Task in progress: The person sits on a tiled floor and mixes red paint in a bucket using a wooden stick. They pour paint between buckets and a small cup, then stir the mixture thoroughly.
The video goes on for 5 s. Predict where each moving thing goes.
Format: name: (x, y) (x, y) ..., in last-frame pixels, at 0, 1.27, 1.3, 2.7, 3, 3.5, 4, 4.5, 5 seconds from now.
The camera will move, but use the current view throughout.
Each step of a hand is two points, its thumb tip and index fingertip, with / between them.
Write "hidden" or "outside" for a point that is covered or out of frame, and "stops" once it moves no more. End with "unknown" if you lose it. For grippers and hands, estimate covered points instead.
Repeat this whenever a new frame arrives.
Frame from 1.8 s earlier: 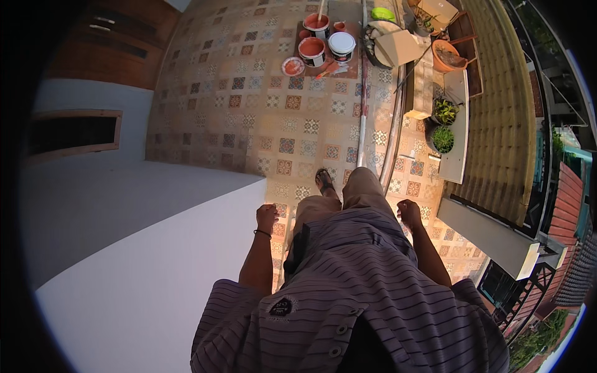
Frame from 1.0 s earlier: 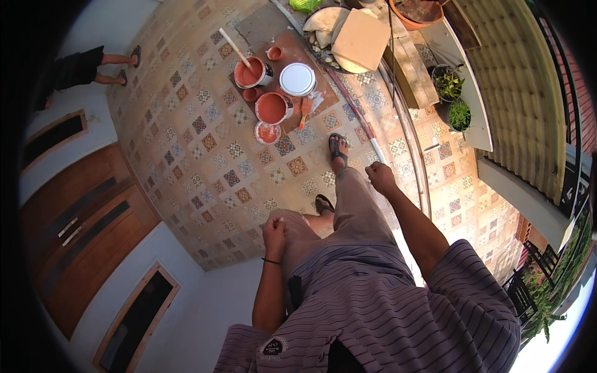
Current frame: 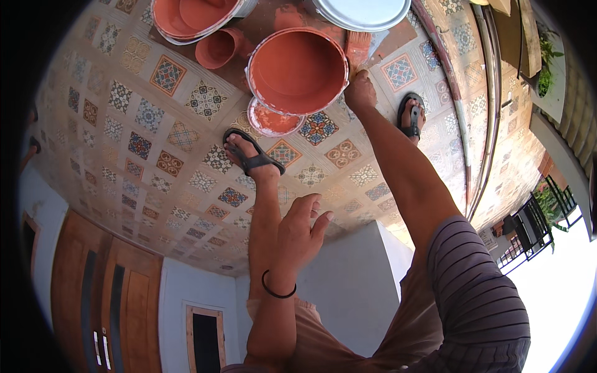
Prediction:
paint-stained flat paintbrush: (356, 54) (361, 78) (361, 78) (355, 75) (372, 78) (357, 73) (379, 82) (356, 79) (367, 93)
left hand: (330, 214)/(318, 198) (352, 200)/(339, 182) (352, 199)/(339, 182) (349, 196)/(334, 177) (348, 195)/(333, 176) (351, 194)/(335, 176) (353, 194)/(336, 175) (353, 194)/(337, 175) (350, 190)/(334, 173)
right hand: (346, 78)/(358, 78) (398, 95)/(401, 90) (399, 96)/(401, 91) (381, 80)/(408, 92) (400, 85)/(421, 98) (384, 84)/(401, 85) (400, 101)/(419, 103) (382, 92)/(401, 88) (385, 109)/(395, 126)

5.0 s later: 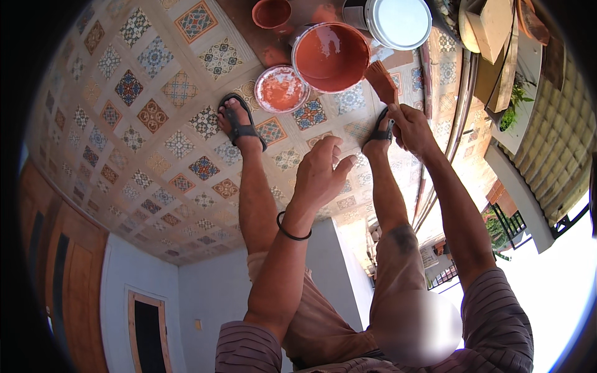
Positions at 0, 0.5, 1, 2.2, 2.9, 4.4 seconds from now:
paint-stained flat paintbrush: (384, 88) (351, 98) (334, 89) (356, 119) (370, 92) (414, 56)
left hand: (352, 160)/(339, 144) (344, 147)/(334, 139) (338, 140)/(328, 135) (293, 118)/(305, 122) (306, 119)/(315, 122) (319, 125)/(321, 127)
right hand: (387, 104)/(389, 120) (355, 111)/(350, 130) (337, 109)/(347, 117) (360, 142)/(367, 142) (386, 112)/(391, 114) (411, 67)/(416, 64)

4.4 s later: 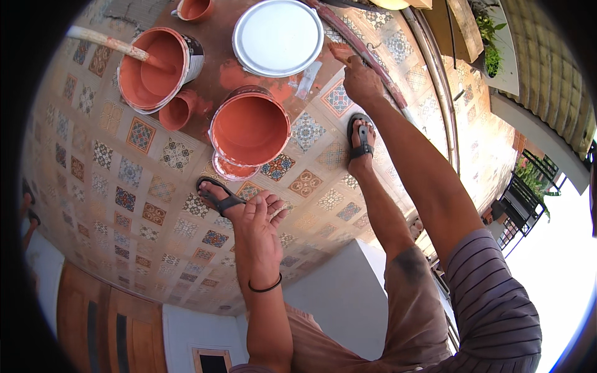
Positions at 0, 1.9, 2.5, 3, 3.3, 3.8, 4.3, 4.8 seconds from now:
paint-stained flat paintbrush: (343, 55) (324, 72) (321, 70) (331, 72) (322, 82) (328, 78) (409, 20) outside
left hand: (257, 197)/(267, 192) (264, 186)/(272, 180) (271, 188)/(278, 185) (270, 183)/(274, 180) (275, 182)/(279, 179) (274, 184)/(279, 181) (270, 181)/(274, 178) (277, 178)/(280, 175)
right hand: (345, 70)/(351, 61) (348, 73)/(349, 70) (315, 93)/(323, 92) (338, 99)/(345, 93) (326, 102)/(331, 98) (329, 100)/(336, 91) (404, 46)/(407, 48) outside

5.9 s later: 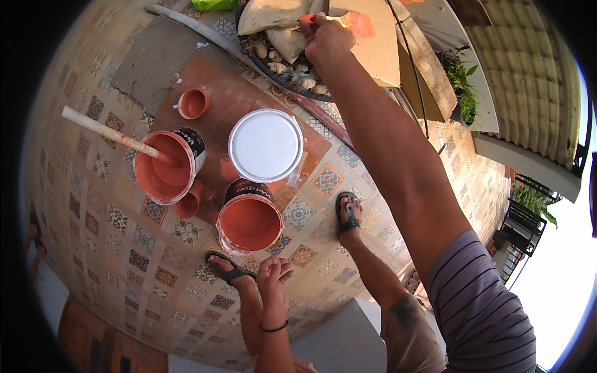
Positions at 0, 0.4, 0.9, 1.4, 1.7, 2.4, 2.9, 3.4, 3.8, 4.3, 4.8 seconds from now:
long pale stirring stick: (119, 138) (119, 138) (119, 138) (119, 138) (129, 159) (154, 165) (164, 170) (202, 167) (274, 153) (313, 245) (288, 253)
left hand: (275, 260)/(278, 256) (271, 261)/(275, 257) (269, 261)/(273, 257) (255, 273)/(261, 270) (242, 281)/(249, 275) (221, 283)/(229, 277) (230, 284)/(237, 277) (237, 285)/(245, 279) (247, 282)/(255, 276) stops
right hand: (322, 16)/(323, 19) (329, 14)/(331, 19) (341, 55)/(335, 62) (282, 235)/(286, 225) (127, 143)/(145, 116) (157, 167)/(159, 156) (163, 173)/(167, 164) (201, 152)/(206, 140) (326, 143)/(315, 143) (333, 233)/(328, 227) (270, 236)/(268, 230)

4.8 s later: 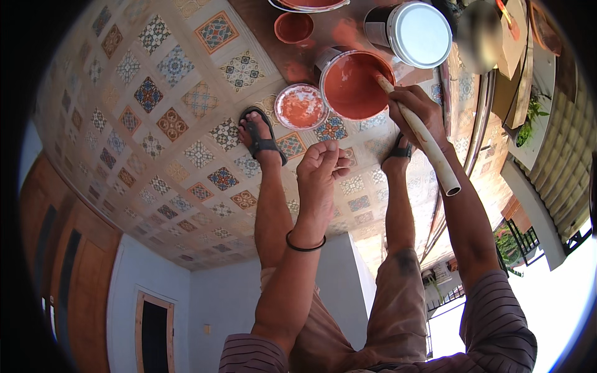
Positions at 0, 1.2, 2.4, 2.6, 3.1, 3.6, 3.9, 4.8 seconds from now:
long pale stirring stick: (418, 129) (389, 131) (391, 131) (378, 129) (388, 127) (380, 128) (385, 133) (402, 126)
open bucket of red paint: (311, 4) (311, 4) (311, 4) (311, 4) (311, 4) outside outside outside
left hand: (332, 145)/(338, 144) (353, 184)/(347, 176) (278, 350)/(280, 339) (278, 312)/(277, 298) outside/(248, 5) outside outside outside
right hand: (388, 106)/(390, 99) (363, 107)/(366, 103) (373, 103)/(374, 102) (360, 102)/(360, 99) (370, 98)/(369, 99) (368, 98)/(368, 99) (374, 100)/(375, 101) (385, 103)/(384, 103)

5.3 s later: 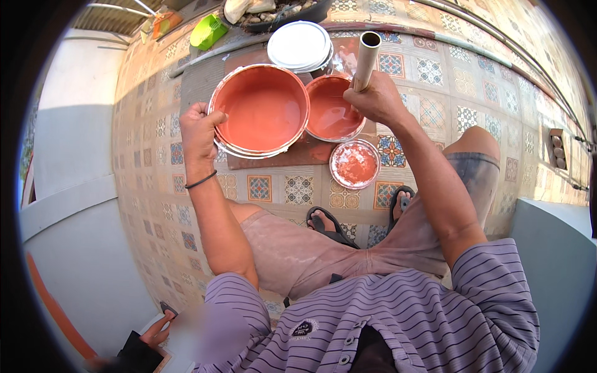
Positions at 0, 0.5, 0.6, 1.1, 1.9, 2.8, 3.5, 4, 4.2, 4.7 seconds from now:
long pale stirring stick: (363, 75) (361, 75) (369, 74) (369, 71) (381, 75) (373, 85) (369, 91) (368, 88) (373, 75) (375, 76)
open bucket of red paint: (260, 110) (271, 105) (273, 104) (277, 96) (245, 101) (204, 126) (218, 128) (219, 126) (209, 130) (209, 130)
left hand: (224, 114)/(216, 109) (229, 102)/(223, 100) (232, 100)/(224, 100) (235, 96)/(227, 94) (212, 106)/(203, 103) (191, 133)/(185, 130) (210, 134)/(206, 130) (207, 129)/(202, 138) (186, 122)/(173, 134) (245, 100)/(235, 96)
right hand: (349, 94)/(352, 95) (352, 90)/(355, 94) (353, 91)/(354, 96) (352, 87)/(355, 93) (370, 76)/(372, 83) (349, 100)/(353, 102) (341, 97)/(347, 98) (332, 97)/(342, 95) (350, 93)/(356, 95) (351, 92)/(354, 94)

